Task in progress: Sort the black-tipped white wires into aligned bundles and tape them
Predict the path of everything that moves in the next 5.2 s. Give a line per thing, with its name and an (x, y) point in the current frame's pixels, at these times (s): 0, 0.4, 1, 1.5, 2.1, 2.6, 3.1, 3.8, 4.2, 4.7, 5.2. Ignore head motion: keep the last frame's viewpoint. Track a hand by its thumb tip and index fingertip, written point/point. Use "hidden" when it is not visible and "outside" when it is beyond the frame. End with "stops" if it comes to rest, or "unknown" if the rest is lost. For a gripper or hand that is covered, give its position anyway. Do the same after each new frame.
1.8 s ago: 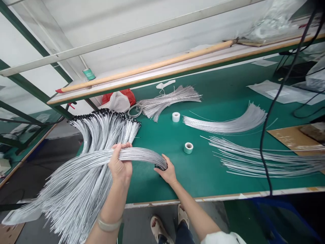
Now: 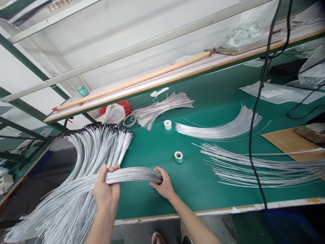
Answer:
bundle of black-tipped white wires: (96, 180) (96, 183) (99, 189) (118, 196) (110, 188) (103, 191) (103, 189) (110, 185) (113, 181) (122, 188) (125, 193)
green tape roll: (178, 157) (178, 157) (178, 157) (178, 157) (178, 157) (178, 157) (178, 157) (178, 157) (166, 167) (144, 193) (147, 202)
left hand: (107, 165)/(106, 169) (108, 167)/(108, 170) (98, 179)/(97, 180) unknown
right hand: (153, 183)/(156, 168) (152, 185)/(154, 166) (156, 170)/(157, 174) (145, 138)/(145, 140) (137, 134)/(136, 136) (142, 137)/(141, 139) (141, 141)/(140, 144) (159, 156)/(157, 133) (161, 168)/(167, 157) (140, 203)/(143, 180) (148, 216)/(147, 187)

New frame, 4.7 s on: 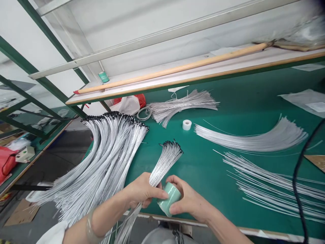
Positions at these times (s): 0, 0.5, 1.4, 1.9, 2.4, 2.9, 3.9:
bundle of black-tipped white wires: (147, 190) (152, 196) (160, 204) (165, 202) (175, 215) (186, 230) (190, 212)
green tape roll: (170, 199) (175, 210) (181, 210) (178, 213) (188, 230) hidden hidden
left hand: (170, 196)/(159, 191) (171, 199)/(162, 200) (177, 197)/(179, 201) (181, 193)/(182, 206) unknown
right hand: (170, 212)/(168, 184) (182, 231)/(173, 193) (183, 192)/(183, 175) (182, 195)/(180, 180) outside/(179, 185) (186, 228)/(183, 200) (182, 197)/(183, 196)

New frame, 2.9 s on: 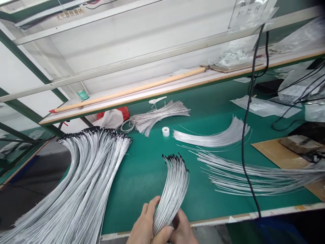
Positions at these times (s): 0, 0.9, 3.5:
bundle of black-tipped white wires: (158, 227) (164, 210) (165, 156)
left hand: (168, 226)/(158, 194) (169, 212)/(155, 185) (156, 184)/(152, 169)
right hand: (159, 226)/(159, 201) (155, 197)/(157, 196) unknown

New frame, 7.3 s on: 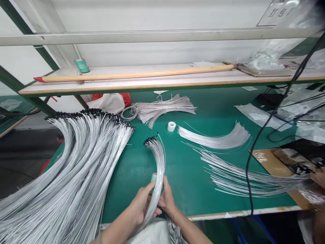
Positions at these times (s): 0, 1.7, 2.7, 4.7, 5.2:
bundle of black-tipped white wires: (151, 207) hidden (171, 204) hidden (158, 194)
green tape roll: (155, 180) (156, 184) (164, 192) (169, 194) (167, 205)
right hand: (154, 191)/(156, 176) (152, 192)/(155, 176) (157, 197)/(164, 194) (169, 200)/(164, 178) (163, 211)/(166, 187)

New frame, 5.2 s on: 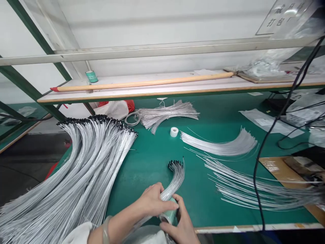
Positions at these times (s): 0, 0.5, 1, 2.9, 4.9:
bundle of black-tipped white wires: (160, 201) (155, 195) (145, 203) outside (37, 180)
green tape roll: (169, 212) (162, 216) (166, 224) hidden hidden
left hand: (173, 205)/(167, 197) (164, 200)/(159, 198) (160, 196)/(155, 193) outside (43, 173)/(43, 174)
right hand: (165, 219)/(168, 194) (166, 215)/(157, 193) (158, 212)/(158, 210) (99, 197)/(106, 188) (82, 149)/(82, 152)

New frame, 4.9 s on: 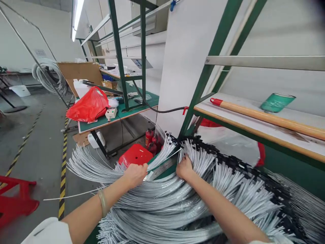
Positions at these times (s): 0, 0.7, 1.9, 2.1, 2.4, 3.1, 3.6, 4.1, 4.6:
bundle of black-tipped white wires: (140, 174) (153, 174) (147, 175) (143, 177) (141, 175) (147, 167) (133, 169) (141, 164) (161, 171)
left hand: (146, 172)/(144, 170) (162, 174)/(159, 171) (157, 176)/(153, 172) (151, 175)/(147, 173) (149, 172)/(146, 172) (154, 163)/(151, 162) (143, 167)/(139, 166) (150, 157)/(145, 147) (172, 162)/(174, 151)
right hand: (176, 169)/(174, 172) (185, 173)/(187, 176) (160, 181)/(162, 184) (167, 174)/(169, 173) (182, 172)/(182, 173) (192, 178)/(190, 177) (189, 177)/(187, 175) stops

